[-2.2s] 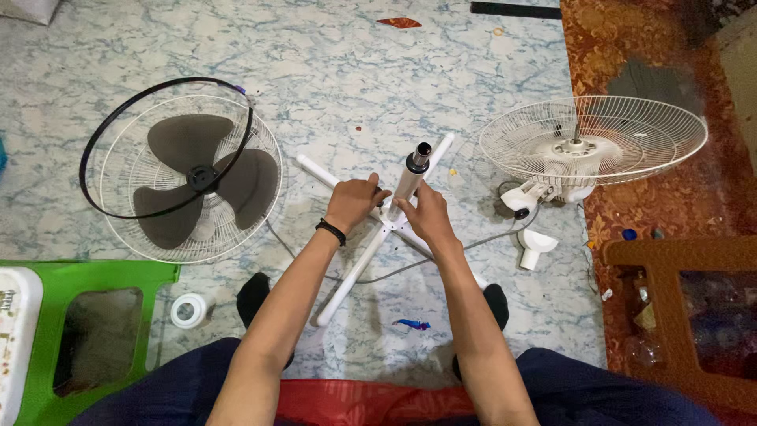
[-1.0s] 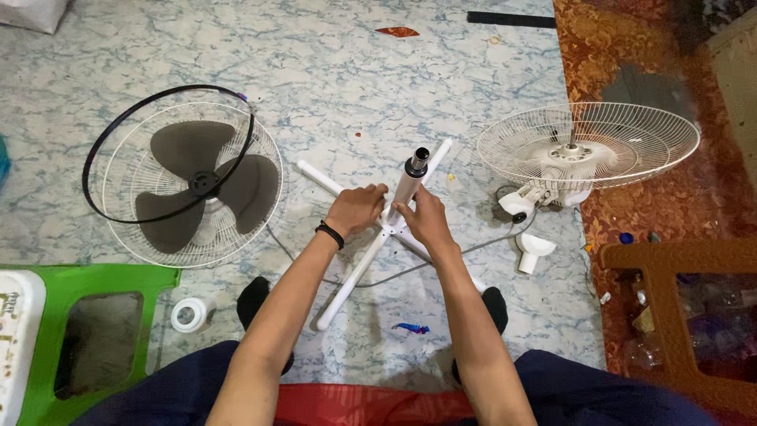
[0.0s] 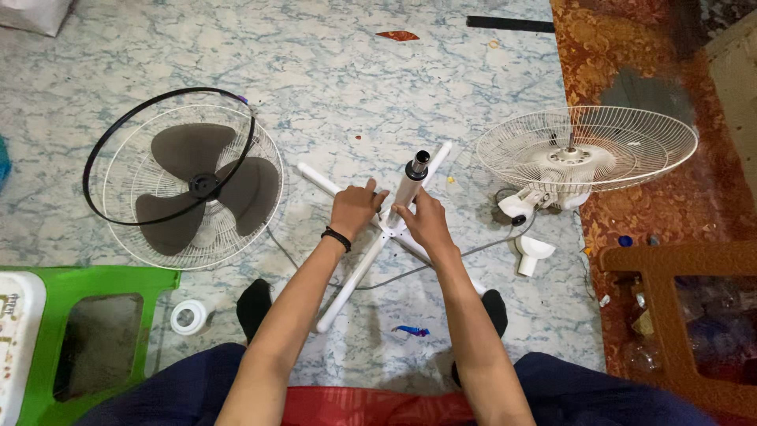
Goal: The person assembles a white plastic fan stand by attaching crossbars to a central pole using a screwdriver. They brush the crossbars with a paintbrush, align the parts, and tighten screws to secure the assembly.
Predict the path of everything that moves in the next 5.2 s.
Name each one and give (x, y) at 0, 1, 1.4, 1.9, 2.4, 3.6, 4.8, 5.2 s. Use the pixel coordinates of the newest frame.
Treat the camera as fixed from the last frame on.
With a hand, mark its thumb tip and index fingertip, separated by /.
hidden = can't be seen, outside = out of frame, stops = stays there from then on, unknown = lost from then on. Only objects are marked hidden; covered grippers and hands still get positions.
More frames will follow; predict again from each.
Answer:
left hand: (387, 194)/(371, 191) (376, 206)/(381, 183) (388, 203)/(371, 198) (380, 203)/(382, 194) (385, 196)/(367, 200) (383, 203)/(384, 196) (385, 193)/(370, 193) (383, 201)/(379, 197)

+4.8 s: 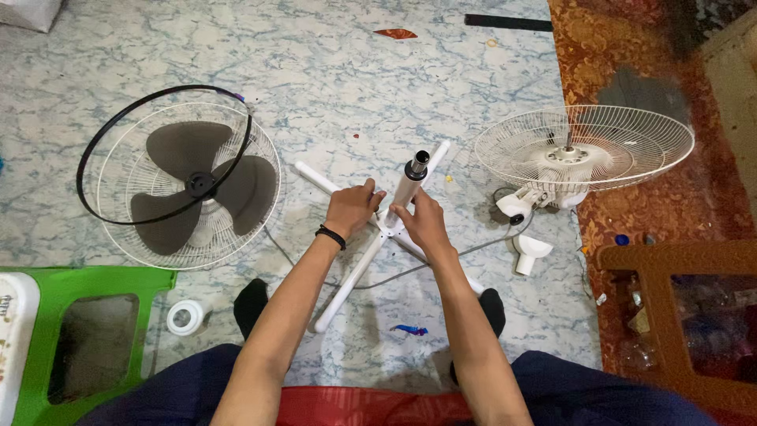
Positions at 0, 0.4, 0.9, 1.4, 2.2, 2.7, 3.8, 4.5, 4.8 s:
black-handled screwdriver: (373, 198) (371, 198) (370, 198) (371, 195) (374, 197) hidden (367, 200) (330, 196) (308, 200)
left hand: (384, 193)/(369, 193) (383, 201)/(378, 198) (380, 193)/(365, 200) (380, 191)/(378, 195) (381, 196)/(371, 195) (380, 190)/(375, 182) (375, 190)/(362, 193) (300, 187)/(310, 193) (272, 208)/(293, 207)

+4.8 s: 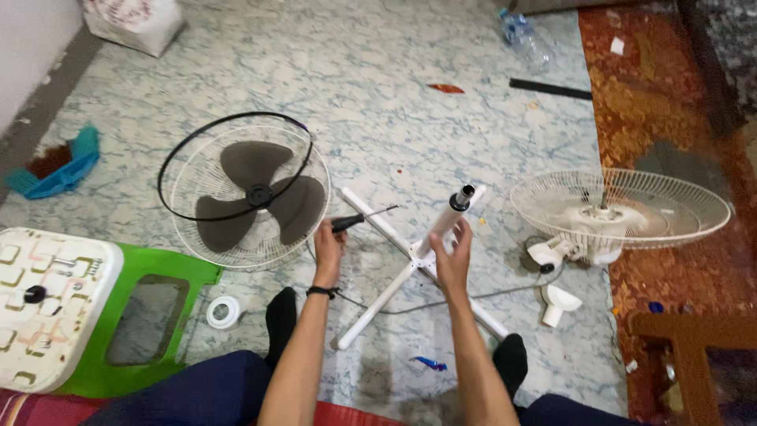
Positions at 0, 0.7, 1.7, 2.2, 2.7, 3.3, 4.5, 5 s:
black-handled screwdriver: (357, 219) (368, 239) (311, 262) (278, 270) (251, 276) (253, 274) (308, 265) (409, 308)
small metal screw: hidden hidden (294, 222) (236, 232) (76, 284) (79, 270) hidden hidden
left hand: (325, 222)/(343, 224) (337, 249)/(355, 246) (289, 228)/(291, 215) (238, 233)/(240, 226) (83, 285)/(74, 282) (90, 275)/(84, 271) (268, 266)/(263, 257) (385, 288)/(378, 273)
right hand: (434, 238)/(459, 222) (358, 249)/(358, 244) (310, 279)/(316, 268) (282, 286)/(290, 275) (255, 292)/(267, 286) (256, 292)/(268, 286) (311, 280)/(314, 279) (408, 319)/(415, 320)

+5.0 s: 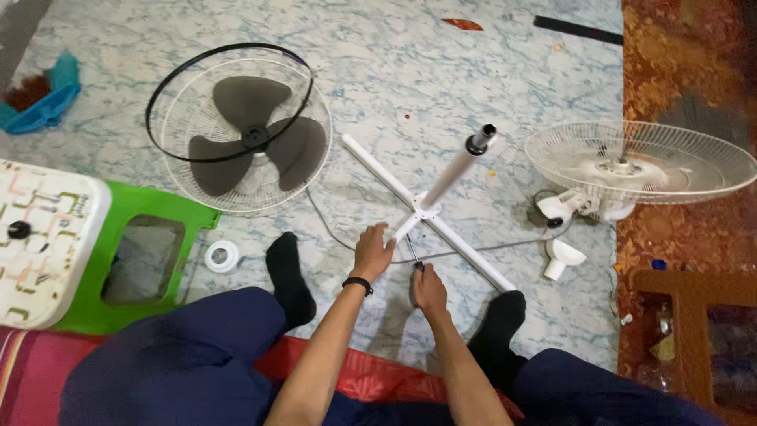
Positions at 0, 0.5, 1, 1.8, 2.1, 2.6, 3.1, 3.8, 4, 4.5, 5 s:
black-handled screwdriver: (416, 260) (420, 276) (421, 286) stops
white fan stand pole: (454, 172) (454, 172) (454, 172) (501, 135) (506, 155) (432, 185) (354, 189) (323, 183) (324, 185) stops
left hand: (394, 240)/(387, 225) (392, 254)/(393, 234) (389, 259)/(390, 236) (406, 235)/(398, 229) (406, 200)/(420, 204) (358, 214)/(362, 220) (333, 221)/(335, 228) (324, 220)/(331, 223) (331, 224)/(333, 219) (395, 253)/(385, 233) (399, 251)/(392, 236)
right hand: (415, 271)/(422, 272) (421, 289)/(430, 282) (425, 224)/(448, 213) (462, 149)/(476, 143) (455, 169)/(464, 165) (395, 201)/(403, 190) (349, 203)/(360, 189) (323, 201)/(336, 173) (323, 204)/(337, 180) (442, 241)/(452, 225) (453, 251)/(455, 234)

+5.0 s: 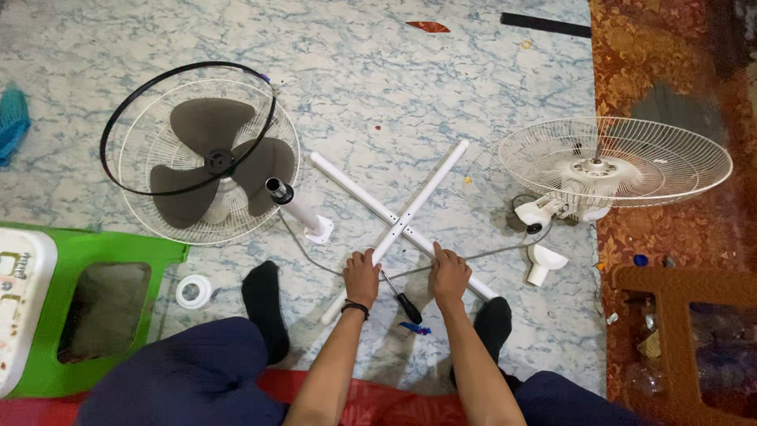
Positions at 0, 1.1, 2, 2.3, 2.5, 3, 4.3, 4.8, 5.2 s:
white notched crossbar: (400, 225) (414, 201) (418, 125) (328, 116) (212, 166) (52, 226) (470, 125) (485, 172) (469, 168)
blue-handled paintbrush: hidden hidden outside outside outside hidden (489, 195) (484, 221) (467, 207)
left hand: (380, 266)/(371, 252) (391, 249)/(383, 232) (347, 263)/(340, 229) (202, 322)/(204, 307) (44, 391)/(46, 370) outside (499, 120)/(493, 96) (454, 241)/(480, 242) (422, 239)/(435, 268)
right hand: (435, 262)/(436, 244) (438, 255)/(440, 240) (402, 186)/(397, 171) (304, 212)/(299, 191) (197, 243)/(192, 226) (59, 272)/(50, 258) (523, 157)/(467, 129) (485, 216)/(473, 206) (450, 219)/(463, 197)

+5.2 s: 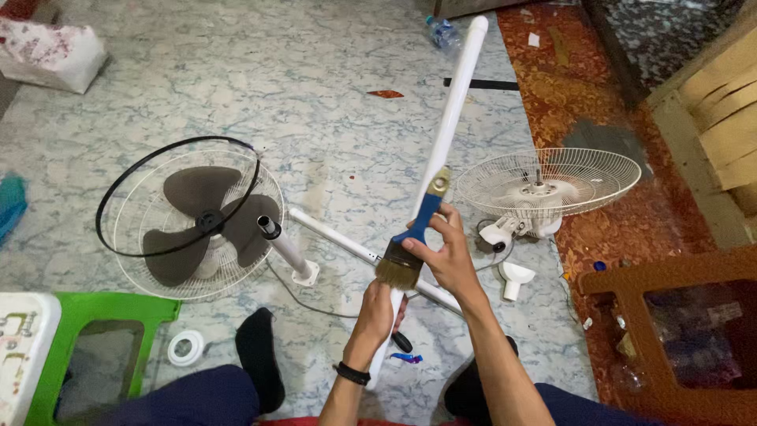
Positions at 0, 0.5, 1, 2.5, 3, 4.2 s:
white notched crossbar: (421, 207) (403, 208) (386, 208) (394, 206) (397, 186) (440, 225)
blue-handled paintbrush: (415, 232) (483, 107) (476, 129) (400, 328) (440, 319) (454, 241)
left hand: (386, 269)/(402, 295) (367, 276)/(384, 286) (354, 274)/(368, 287) (340, 282)/(370, 264) (389, 247)/(400, 243) (393, 282)/(415, 305)
right hand: (405, 245)/(414, 227) (458, 111)/(475, 99) (448, 133)/(452, 123) (402, 334)/(390, 328) (421, 319)/(415, 311) (442, 256)/(440, 246)

